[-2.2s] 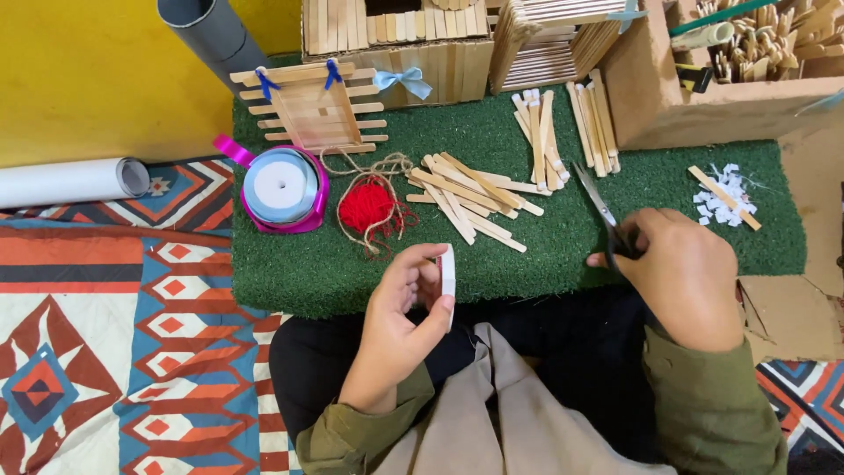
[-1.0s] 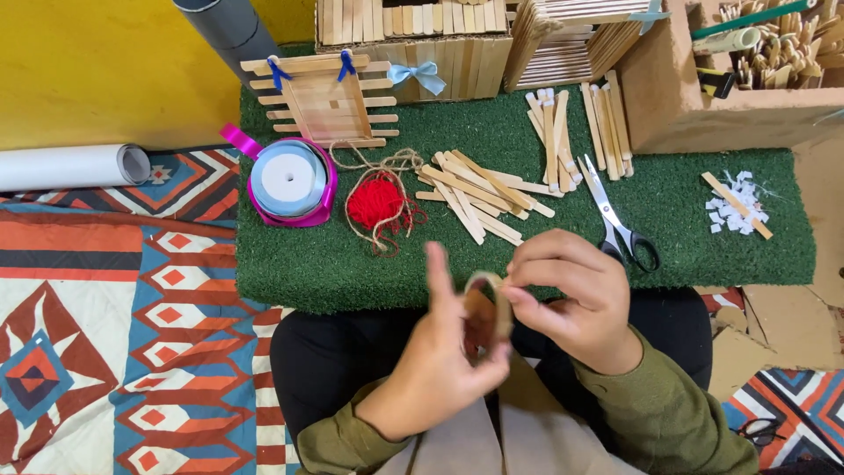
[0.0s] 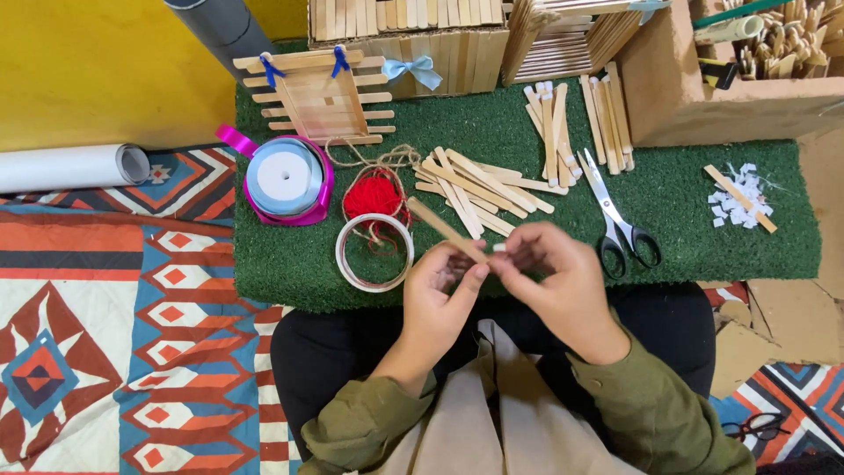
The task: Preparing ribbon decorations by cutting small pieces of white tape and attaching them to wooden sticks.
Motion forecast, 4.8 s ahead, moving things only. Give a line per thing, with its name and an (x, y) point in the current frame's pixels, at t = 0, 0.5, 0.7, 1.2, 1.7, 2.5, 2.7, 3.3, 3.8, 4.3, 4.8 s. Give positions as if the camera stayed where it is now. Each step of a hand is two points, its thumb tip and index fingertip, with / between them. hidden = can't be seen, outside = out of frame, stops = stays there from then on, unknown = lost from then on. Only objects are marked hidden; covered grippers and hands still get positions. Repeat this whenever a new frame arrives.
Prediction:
white tape roll: (374, 252) (374, 252) (374, 252) (374, 252) (374, 252) (369, 244) (371, 242) (425, 269) (361, 282) (460, 301) (469, 302)
black-handled scissors: (613, 218) (613, 218) (613, 218) (613, 218) (613, 218) (613, 218) (613, 218) (676, 241) (574, 289) (532, 307) (528, 310)
wooden craft stick: (447, 231) (454, 230) (450, 230) (462, 244) (448, 244) (501, 223) (510, 221) stops
small white tape piece: (500, 247) hidden hidden hidden (488, 285) (533, 244) (540, 241) stops
left hand: (488, 267)/(485, 246) (481, 260)/(478, 269) (482, 258)/(481, 268) (496, 278)/(493, 286) (482, 270)/(487, 281) (416, 249)/(404, 217) (401, 264)/(392, 233) (432, 285)/(424, 254) (369, 292)/(353, 269) (466, 318)/(469, 281) (473, 327)/(478, 291)
right hand: (494, 267)/(507, 247) (498, 272)/(498, 273) (495, 272)/(497, 274) (495, 302)/(504, 285) (480, 282)/(485, 268) (536, 241)/(543, 243) (604, 229)/(606, 219) (712, 287)/(703, 251) (574, 360)/(575, 274) (565, 353)/(543, 304) (559, 356)/(537, 309)

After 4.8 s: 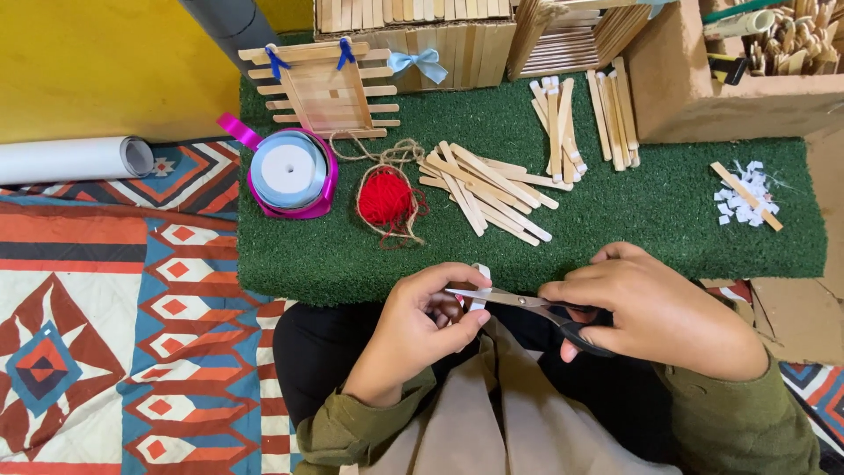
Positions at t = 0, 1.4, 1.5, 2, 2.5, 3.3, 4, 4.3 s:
white tape roll: (475, 297) (496, 298) (498, 298) (465, 282) (359, 237) stops
black-handled scissors: (535, 305) (635, 215) stops
wooden craft stick: (516, 219) (516, 219) (516, 219) (516, 219) (521, 206) (511, 295) (512, 307) (517, 355)
small white tape piece: (546, 237) (546, 237) (546, 237) (546, 237) (532, 274) (510, 334) (506, 348) (492, 399)
small white tape piece: hidden hidden hidden hidden (567, 220) (508, 258) hidden hidden
left hand: (479, 322)/(485, 286) (498, 321)/(496, 263) (503, 313)/(496, 262) (483, 313)/(454, 241) (446, 236)/(416, 209) (508, 287)/(512, 289) (517, 292)/(516, 301) (525, 339)/(527, 347)
right hand: (565, 351)/(543, 305) (526, 272)/(524, 252) (510, 260)/(509, 260) (562, 239)/(565, 244) (551, 246)/(575, 226) (510, 259)/(512, 263) (510, 263)/(518, 263) (538, 312)/(523, 303)

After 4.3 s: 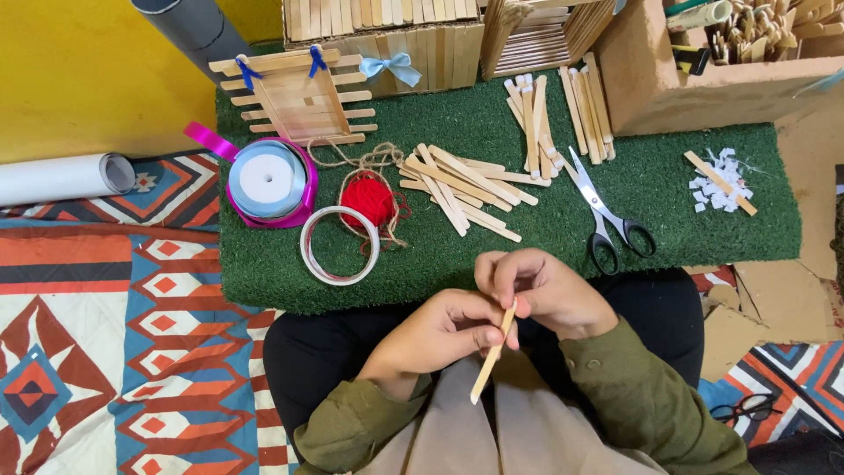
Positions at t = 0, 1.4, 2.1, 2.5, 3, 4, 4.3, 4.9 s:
white tape roll: (339, 245) (302, 242) (419, 250) (431, 248) (439, 259) (453, 279) (427, 265) (451, 268)
black-handled scissors: (603, 211) (603, 211) (600, 217) (684, 249) (501, 275) (515, 270) (626, 222) (593, 207)
wooden craft stick: (494, 352) (527, 131) (534, 134) stops
left hand: (504, 336)/(507, 344) (324, 239)/(278, 212) (415, 260)/(412, 228) (427, 269)/(424, 244) (436, 292)/(437, 268) (456, 312)/(446, 278) (437, 297)/(408, 247) (464, 301)/(450, 251)
right hand: (514, 308)/(501, 300) (541, 164)/(550, 162) (618, 271)/(623, 223) (700, 310)/(690, 236) (540, 306)/(515, 258) (538, 314)/(529, 248) (613, 257)/(644, 234) (505, 257)/(500, 234)

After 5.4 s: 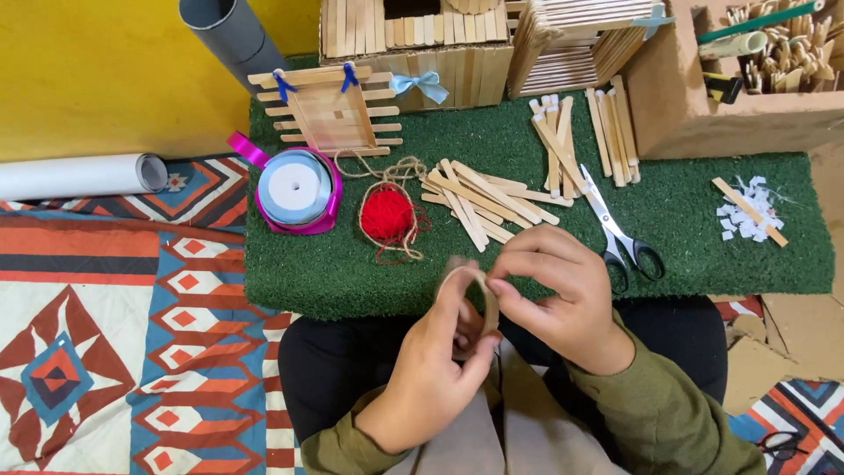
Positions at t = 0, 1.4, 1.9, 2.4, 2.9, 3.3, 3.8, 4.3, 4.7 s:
white tape roll: (471, 306) (342, 261) stops
wooden craft stick: hidden (473, 258) (512, 228) (468, 268) (506, 298) (508, 297) (509, 295) (516, 328) (526, 370)
wooden craft stick: hidden (463, 268) (450, 278) (432, 273) (469, 299) (480, 305) (486, 307) (482, 313) (497, 331)
small white tape piece: hidden (510, 267) (554, 253) (512, 273) (506, 261) (507, 266) (511, 268) (490, 256) (475, 247)
left hand: (490, 342)/(474, 265) (480, 275)/(472, 261) (450, 275)/(444, 276) (468, 270)/(459, 273) (511, 302)/(502, 298) (512, 304)/(511, 302) (507, 300)/(514, 305) (519, 328)/(516, 324) (537, 366)/(536, 351)
right hand: (493, 290)/(495, 276) (505, 300)/(515, 268) (535, 267)/(556, 257) (501, 296)/(514, 274) (511, 258)/(512, 265) (507, 267)/(511, 276) (504, 265)/(516, 276) (516, 277)/(527, 285) (540, 313)/(523, 311)

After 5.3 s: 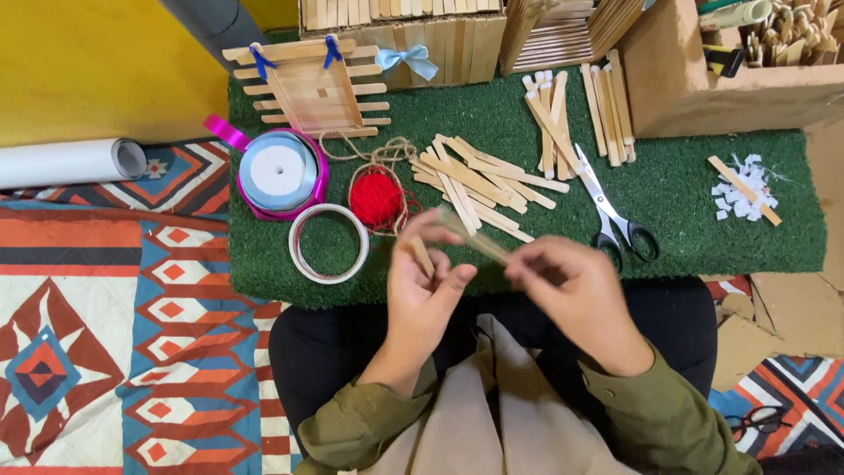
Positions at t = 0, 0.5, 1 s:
wooden craft stick: (477, 240) (501, 200) (497, 190)
wooden craft stick: (423, 259) (429, 248) (468, 210)
small white tape piece: (446, 216) (478, 162) (478, 158)
left hand: (476, 263)/(433, 212) (433, 243)/(440, 227) (376, 261)/(342, 215)
right hand: (512, 276)/(507, 268) (511, 243)/(529, 225) (487, 238)/(492, 229)

